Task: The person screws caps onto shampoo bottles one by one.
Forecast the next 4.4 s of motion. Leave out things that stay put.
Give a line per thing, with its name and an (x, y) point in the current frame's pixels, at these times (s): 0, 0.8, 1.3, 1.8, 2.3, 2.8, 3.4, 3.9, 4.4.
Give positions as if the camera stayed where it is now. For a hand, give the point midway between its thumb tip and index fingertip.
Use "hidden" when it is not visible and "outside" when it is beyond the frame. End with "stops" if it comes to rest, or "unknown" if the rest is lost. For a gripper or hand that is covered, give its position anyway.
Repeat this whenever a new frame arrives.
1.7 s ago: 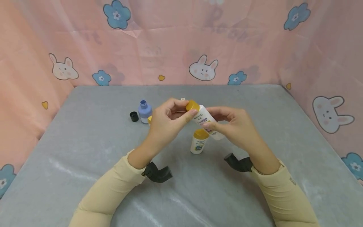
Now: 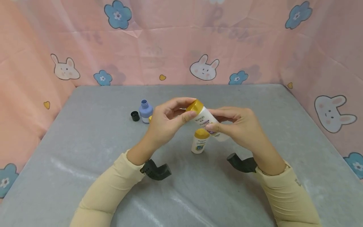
white shampoo bottle with purple label: (211, 125) (214, 133) (217, 108) (215, 106) (215, 112) (214, 115) stops
gold shampoo cap: (196, 107) (198, 115) (209, 91) (220, 93) (220, 99) (219, 103) stops
left hand: (200, 108) (202, 114) (213, 97) (224, 95) (221, 102) (221, 105) (211, 93) (173, 93) (174, 105)
right hand: (210, 120) (211, 126) (220, 101) (225, 101) (224, 108) (222, 111) (222, 109) (221, 96) (200, 102)

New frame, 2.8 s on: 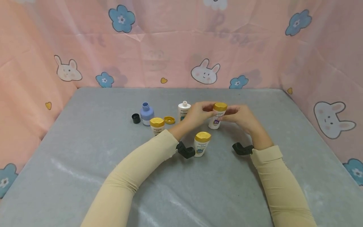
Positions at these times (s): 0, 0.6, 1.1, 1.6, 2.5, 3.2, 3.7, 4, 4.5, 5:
white shampoo bottle with green label: (184, 111) (184, 111) (184, 111) (184, 111) (184, 114) (186, 112) (193, 107) (194, 109) (192, 112) (192, 114)
gold shampoo cap: (169, 120) (169, 120) (169, 120) (169, 120) (170, 120) (172, 114) (167, 100) (174, 102) (175, 103) (176, 103)
left hand: (222, 108) (212, 96) (175, 96) (176, 108) (179, 119) (178, 112) (175, 98) (179, 102) stops
right hand: (223, 115) (223, 112) (222, 99) (201, 105) (189, 114) (190, 111) (197, 106) (199, 109) (197, 112) (197, 114)

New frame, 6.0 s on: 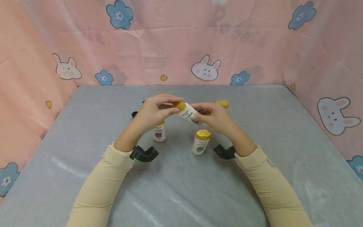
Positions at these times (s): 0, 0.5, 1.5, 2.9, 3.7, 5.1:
left hand: (186, 106) (180, 95) (186, 99) (184, 103) (185, 102) (187, 103)

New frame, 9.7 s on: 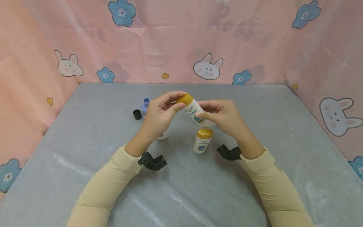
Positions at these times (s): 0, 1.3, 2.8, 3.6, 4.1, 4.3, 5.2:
white shampoo bottle with green label: (197, 113) (189, 105) (186, 115) (183, 119) stops
gold shampoo cap: (185, 100) (186, 89) (186, 103) stops
left hand: (191, 100) (192, 92) (189, 101) (150, 84) (144, 90) (143, 93) (143, 104)
right hand: (200, 110) (194, 101) (192, 110) (176, 90) (169, 92) (160, 97) (154, 97)

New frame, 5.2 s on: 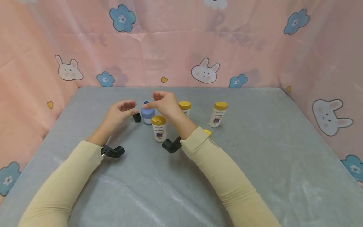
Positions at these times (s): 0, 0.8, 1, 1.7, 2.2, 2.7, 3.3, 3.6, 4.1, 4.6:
blue bottle: (148, 113) (148, 113) (148, 113) (147, 113) (148, 98) (156, 76) (192, 73) (195, 86) (198, 96) (197, 101)
black screw cap: (137, 117) (137, 117) (137, 116) (137, 117) (137, 109) (135, 94) (145, 91) (158, 92) (171, 93) (173, 94)
left hand: (143, 106) (147, 113) (148, 114) (145, 116) (144, 108) (144, 94) (153, 93) (165, 92) (177, 95) (179, 92)
right hand: (154, 99) (157, 108) (156, 109) (154, 111) (154, 96) (161, 74) (201, 72) (205, 85) (204, 96) (201, 105)

